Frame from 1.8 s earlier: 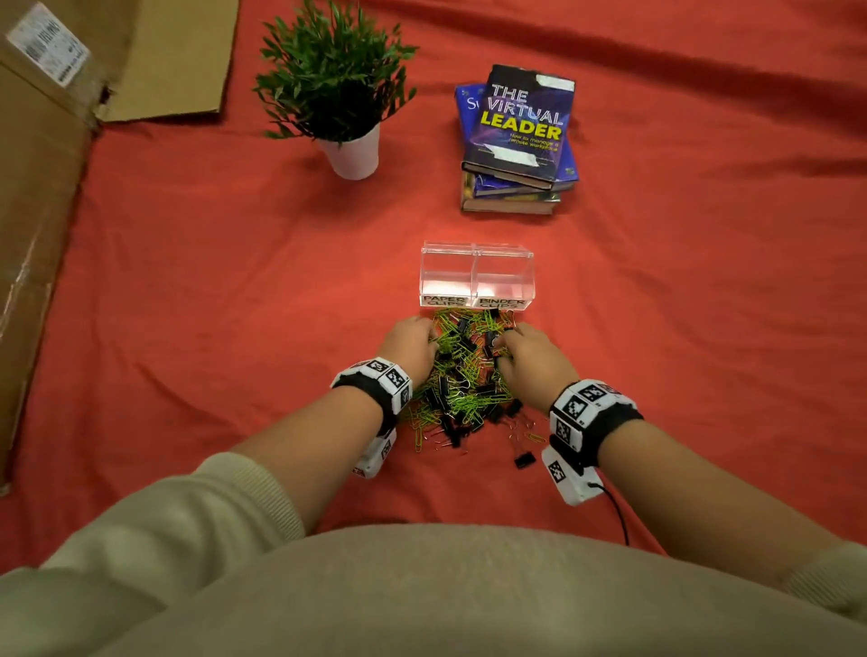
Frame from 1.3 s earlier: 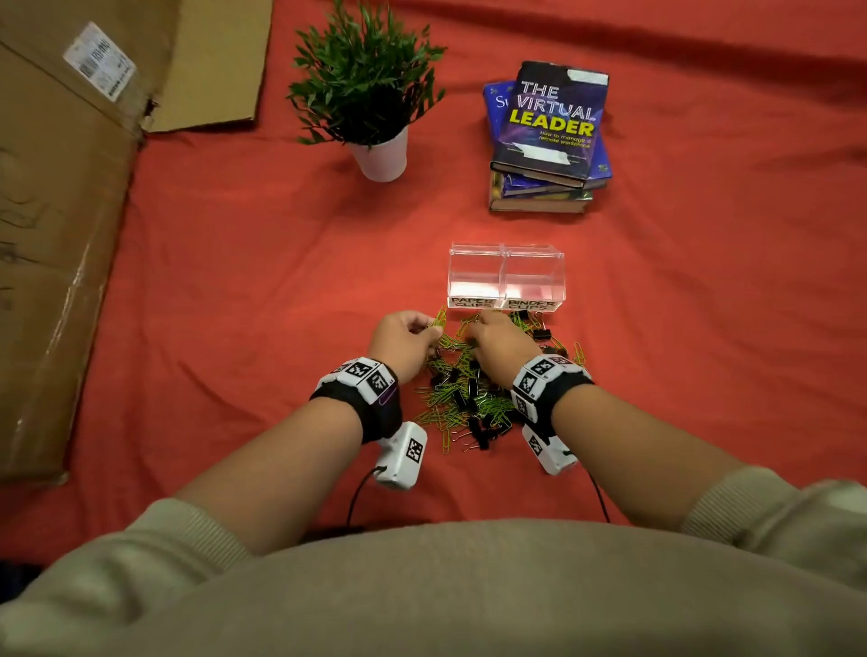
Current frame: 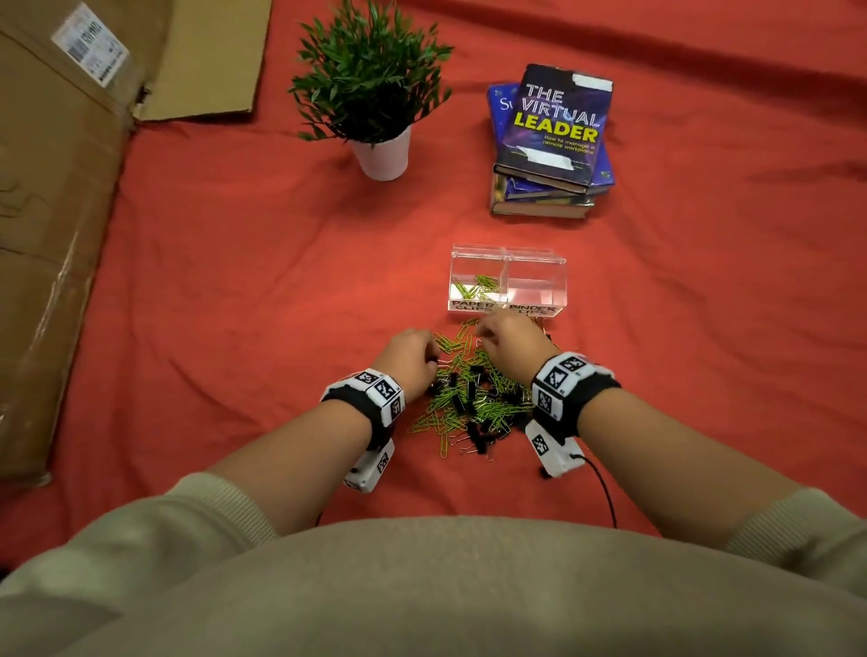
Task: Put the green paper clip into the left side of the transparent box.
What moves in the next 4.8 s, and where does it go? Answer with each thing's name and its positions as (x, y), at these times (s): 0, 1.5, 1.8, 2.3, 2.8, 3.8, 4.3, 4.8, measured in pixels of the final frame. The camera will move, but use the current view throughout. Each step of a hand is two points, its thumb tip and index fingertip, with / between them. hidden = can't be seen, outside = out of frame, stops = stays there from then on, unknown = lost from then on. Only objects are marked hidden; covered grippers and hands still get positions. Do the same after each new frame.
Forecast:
bunch of green paper clips: hidden hidden (463, 312) (484, 285) hidden hidden hidden hidden
left hand: (429, 362)/(435, 357) (445, 351)/(443, 350) (455, 313)/(455, 314) (477, 287)/(479, 270) (461, 349)/(477, 316) (453, 339)/(462, 333) (478, 351)/(478, 339) (474, 349)/(475, 343)
right hand: (486, 335)/(474, 336) (491, 272)/(488, 274) (509, 276)/(499, 275) (519, 360)/(511, 348) (508, 339)/(500, 325) (530, 332)/(525, 331) (533, 343)/(522, 334) (524, 359)/(519, 356)

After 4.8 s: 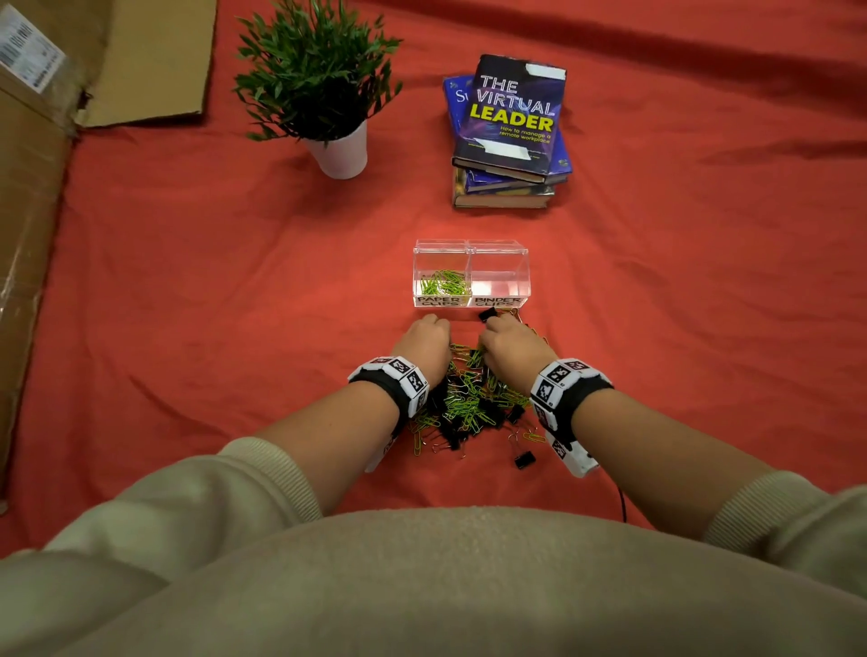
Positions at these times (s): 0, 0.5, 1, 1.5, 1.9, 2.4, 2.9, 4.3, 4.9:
bunch of green paper clips: (482, 316) (471, 297) (453, 279) hidden hidden hidden hidden hidden hidden
left hand: (442, 344)/(443, 338) (427, 345)/(429, 345) (436, 282)/(438, 277) (433, 317)/(438, 312) (411, 387)/(412, 368) (416, 387)/(416, 373) (411, 383)/(411, 363) (430, 268)/(438, 263) (416, 370)/(431, 361)
right hand: (492, 351)/(488, 348) (468, 304)/(474, 310) (461, 281)/(459, 278) (445, 395)/(438, 373) (477, 354)/(468, 333) (480, 360)/(477, 353) (439, 380)/(442, 361) (450, 383)/(450, 367) (453, 390)/(456, 379)

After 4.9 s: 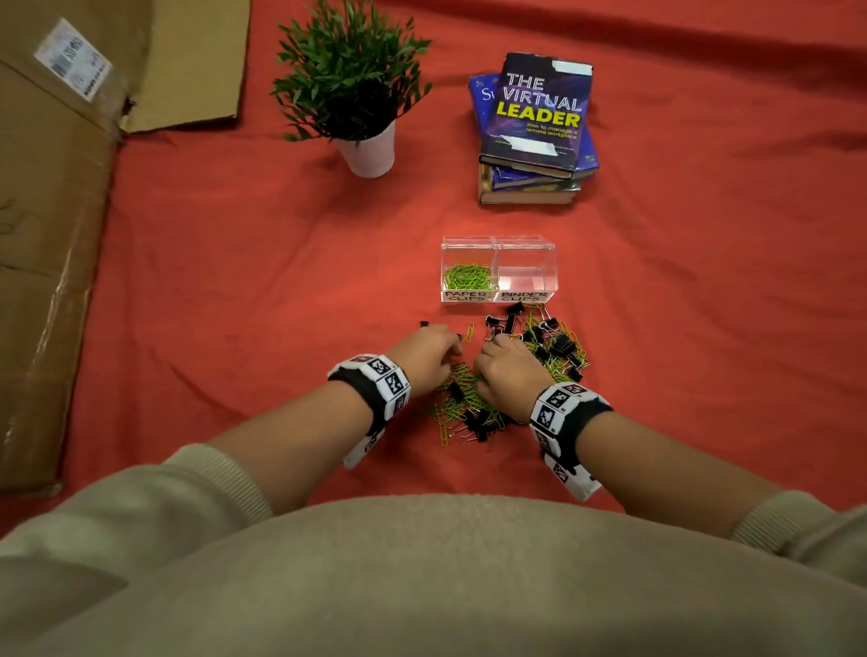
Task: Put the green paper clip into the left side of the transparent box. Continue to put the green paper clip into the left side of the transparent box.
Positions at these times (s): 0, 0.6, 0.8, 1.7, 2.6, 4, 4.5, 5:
green paper clip: hidden (473, 348) (478, 293) hidden hidden hidden hidden hidden
left hand: (444, 362)/(457, 354) (448, 374)/(454, 362) (446, 367)/(451, 359) (453, 298)/(455, 297) (428, 382)/(423, 353) (423, 359)/(423, 359) (466, 267)/(463, 267) (408, 324)/(412, 315)
right hand: (480, 382)/(483, 372) (472, 351)/(478, 355) (476, 295)/(482, 304) (490, 353)/(486, 348) (469, 407)/(466, 375) (475, 274)/(470, 264) (474, 365)/(471, 357) (449, 351)/(443, 342)

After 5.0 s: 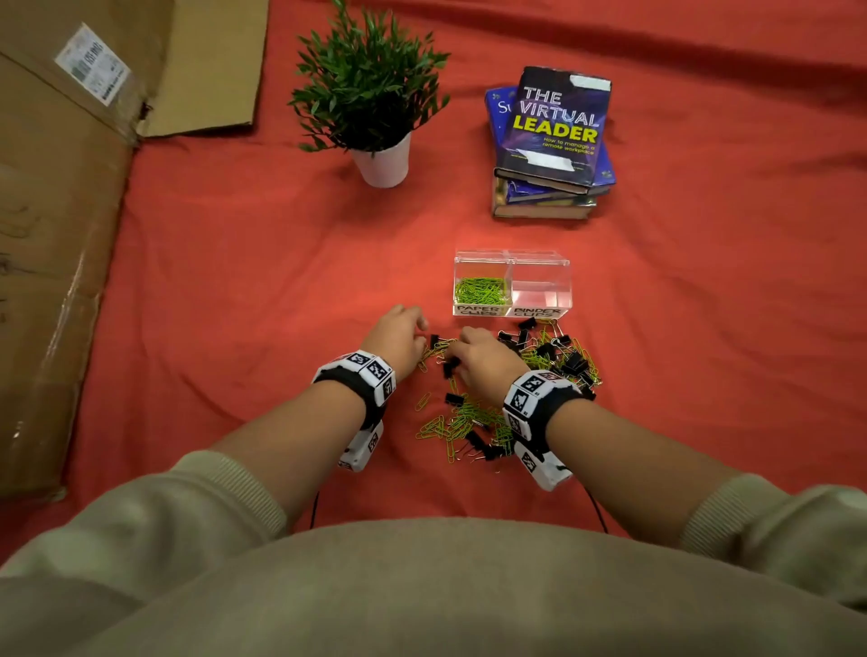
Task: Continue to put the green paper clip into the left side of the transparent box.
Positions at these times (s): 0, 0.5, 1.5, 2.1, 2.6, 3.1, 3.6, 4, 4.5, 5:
black binder clip: (454, 400) (454, 400) (454, 400) (454, 400) (448, 401) (439, 386) (424, 361) stops
bunch of green paper clips: hidden hidden (470, 347) hidden hidden hidden hidden hidden (476, 338) (468, 286)
bunch of green paper clips: hidden hidden hidden (418, 351) hidden hidden hidden hidden hidden (447, 364)
left hand: (418, 337)/(423, 329) (424, 331)/(423, 322) (415, 359)/(418, 351) (408, 347)/(428, 342) (438, 404)/(458, 391) (436, 388)/(435, 375) (450, 442)/(426, 399) (444, 437)/(431, 408) (436, 422)/(429, 405) (442, 367)/(438, 367)
right hand: (460, 366)/(453, 356) (479, 357)/(474, 350) (473, 350)/(469, 348) (463, 381)/(465, 375) (482, 387)/(471, 379) (487, 367)/(479, 367) (461, 422)/(468, 390) (463, 425)/(465, 405) (466, 337)/(479, 354) (480, 285)/(471, 279)

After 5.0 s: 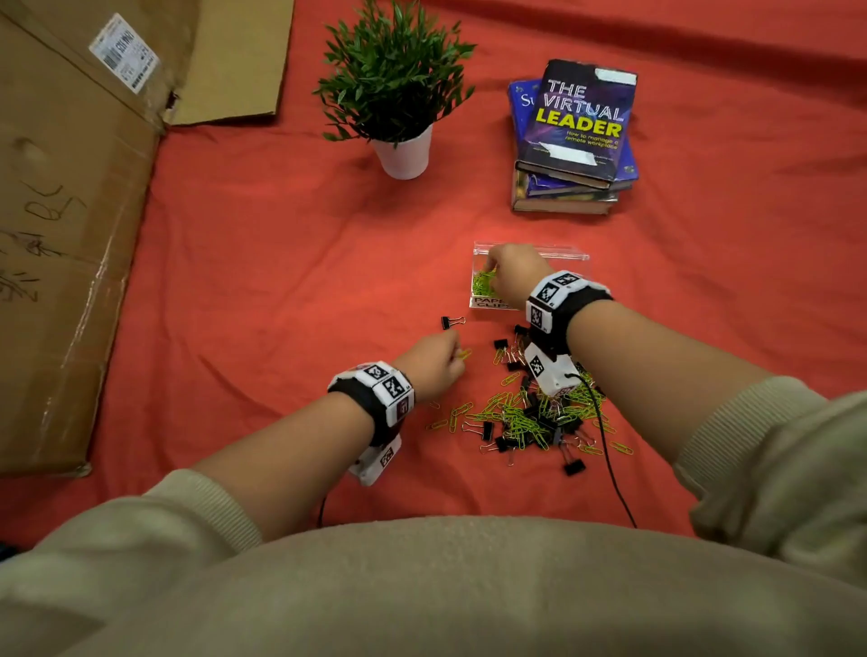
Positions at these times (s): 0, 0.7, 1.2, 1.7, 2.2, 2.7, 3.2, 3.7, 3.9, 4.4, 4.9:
bunch of green paper clips: (463, 355) (500, 285) hidden hidden hidden hidden hidden hidden hidden hidden hidden
bunch of green paper clips: hidden hidden hidden hidden hidden (518, 353) hidden hidden hidden (546, 385) hidden
left hand: (459, 358)/(455, 358) (486, 294)/(502, 283) (434, 420)/(435, 398) (435, 418)/(434, 399) (436, 415)/(434, 400) (432, 413)/(438, 407) (456, 399)/(451, 404) (458, 406)/(452, 414) (461, 390)/(460, 392) (481, 383)/(477, 399) (476, 438)/(467, 417)
right hand: (499, 278)/(490, 271) (516, 373)/(507, 373) (510, 366)/(502, 369) (516, 394)/(498, 391) (514, 395)/(510, 397) (526, 348)/(512, 350) (524, 367)/(518, 384) (502, 412)/(509, 390) (504, 405)/(512, 394) (532, 370)/(522, 377) (516, 415)/(526, 401)

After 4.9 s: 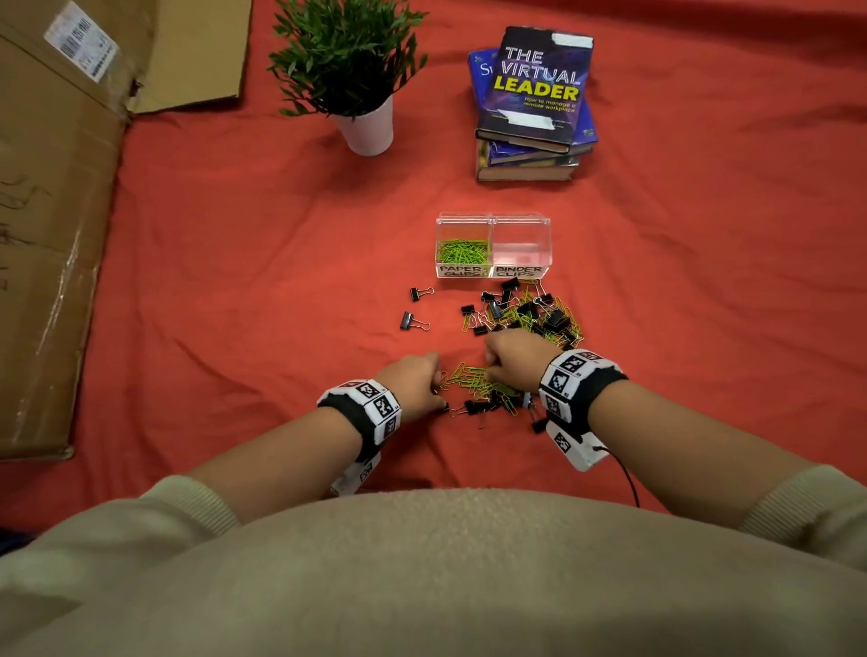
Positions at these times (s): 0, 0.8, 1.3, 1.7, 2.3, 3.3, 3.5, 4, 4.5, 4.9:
bunch of green paper clips: hidden hidden (471, 277) (446, 249) hidden hidden hidden hidden hidden hidden
left hand: (446, 401)/(436, 381) (445, 380)/(438, 368) (444, 375)/(439, 368) (442, 345)/(441, 341) (470, 244)/(475, 241) (453, 370)/(452, 369) (453, 366)/(461, 362) (477, 394)/(468, 375) (459, 389)/(460, 379) (459, 384)/(458, 366)
right hand: (484, 377)/(493, 364) (474, 379)/(477, 366) (466, 278)/(473, 296) (452, 242)/(459, 242) (496, 340)/(488, 343) (488, 345)/(482, 344) (517, 321)/(507, 334) (498, 379)/(501, 370) (497, 365)/(504, 363) (500, 342)/(499, 349)

